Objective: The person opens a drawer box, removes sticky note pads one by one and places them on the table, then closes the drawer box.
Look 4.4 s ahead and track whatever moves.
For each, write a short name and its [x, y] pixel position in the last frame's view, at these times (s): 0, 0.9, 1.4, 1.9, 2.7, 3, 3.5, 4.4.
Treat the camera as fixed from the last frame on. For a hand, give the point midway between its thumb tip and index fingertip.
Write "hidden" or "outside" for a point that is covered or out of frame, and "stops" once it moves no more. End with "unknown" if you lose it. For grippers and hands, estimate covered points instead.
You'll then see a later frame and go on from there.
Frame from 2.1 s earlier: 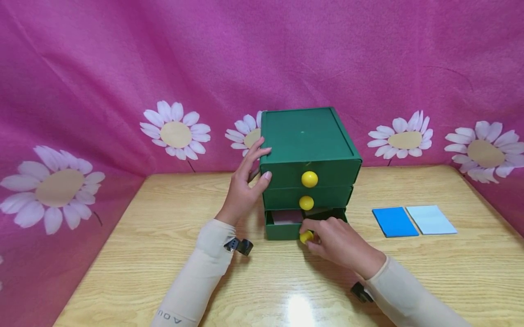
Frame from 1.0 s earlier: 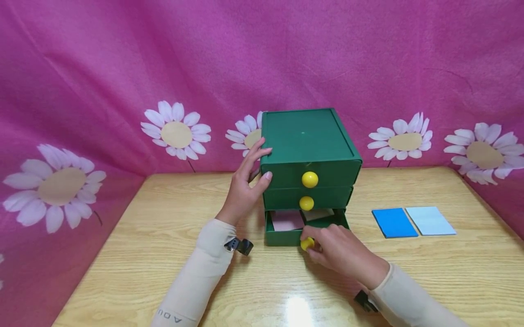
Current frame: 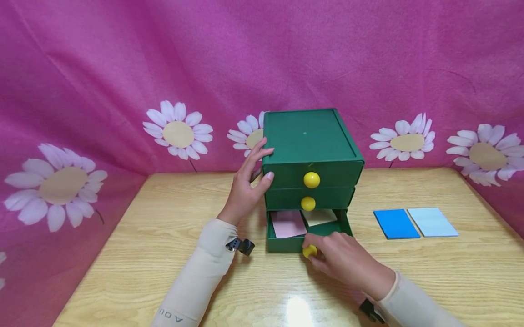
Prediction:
green drawer with yellow knob: [305, 233] [308, 236] [309, 237] [309, 239] [310, 241] [310, 242] [310, 243] [312, 246]
right hand: [308, 252] [309, 257] [311, 262] [312, 264] [312, 269] [313, 271] [313, 271] [312, 282]

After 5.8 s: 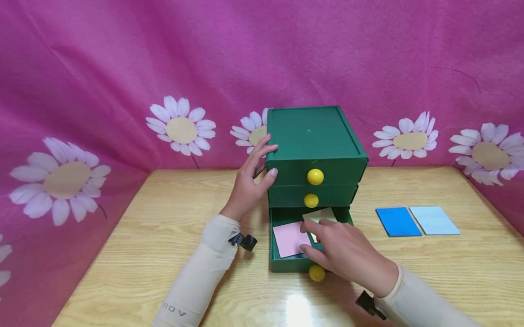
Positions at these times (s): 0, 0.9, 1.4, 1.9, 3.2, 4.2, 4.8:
right hand: [301, 238] [288, 236] [286, 235] [283, 237] [284, 235] [290, 230] [293, 228]

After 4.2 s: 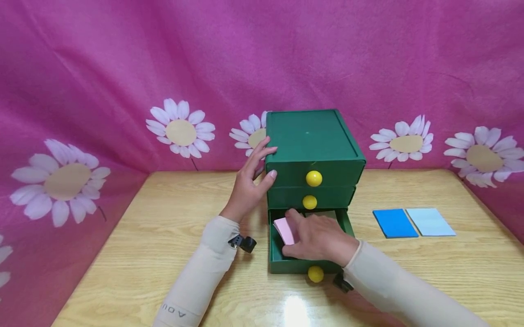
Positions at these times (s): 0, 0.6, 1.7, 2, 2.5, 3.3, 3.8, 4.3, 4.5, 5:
pink sticky note pad: [290, 232] [293, 230] [330, 234] [343, 234] [359, 235] [381, 238] [391, 240] [397, 244] [400, 246] [409, 248]
right hand: [289, 231] [292, 230] [325, 233] [337, 234] [352, 236] [374, 237] [385, 238] [391, 243] [394, 245] [402, 245]

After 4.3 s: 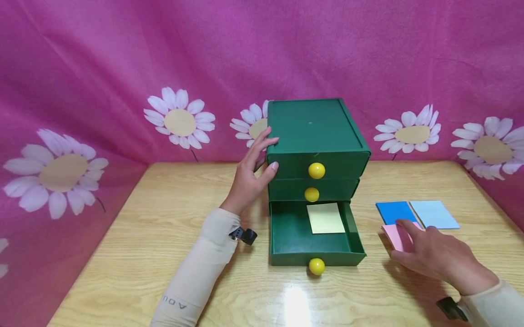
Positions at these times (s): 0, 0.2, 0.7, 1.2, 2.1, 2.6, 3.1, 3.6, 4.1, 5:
pink sticky note pad: [400, 237] [403, 238] [413, 241] [413, 245] [415, 246] [414, 247] [415, 246] [414, 246] [418, 247] [418, 247]
right hand: [394, 236] [397, 238] [405, 238] [408, 247] [410, 250] [410, 252] [410, 250] [409, 251] [405, 244] [371, 229]

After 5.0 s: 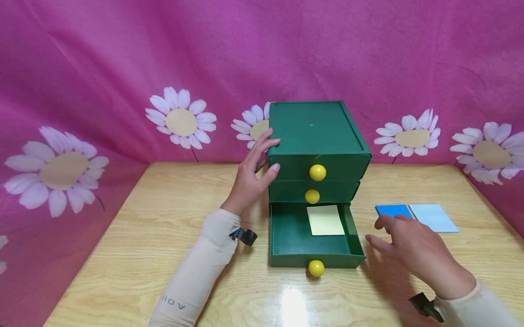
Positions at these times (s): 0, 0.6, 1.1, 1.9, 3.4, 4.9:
pale yellow sticky note pad: [326, 220] [326, 220] [326, 220] [326, 220] [310, 221] [309, 220]
right hand: [371, 232] [354, 226] [341, 225] [323, 224] [312, 227] [312, 224]

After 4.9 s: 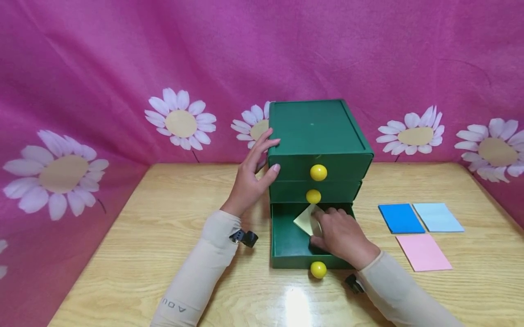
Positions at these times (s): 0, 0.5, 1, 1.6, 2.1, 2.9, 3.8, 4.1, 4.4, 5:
pale yellow sticky note pad: [310, 221] [310, 220] [311, 219] [312, 221] [311, 222] [325, 223] [345, 227] [351, 228] [358, 228] [371, 229]
right hand: [314, 225] [313, 221] [313, 222] [315, 223] [314, 224] [328, 225] [349, 230] [356, 232] [362, 232] [372, 232]

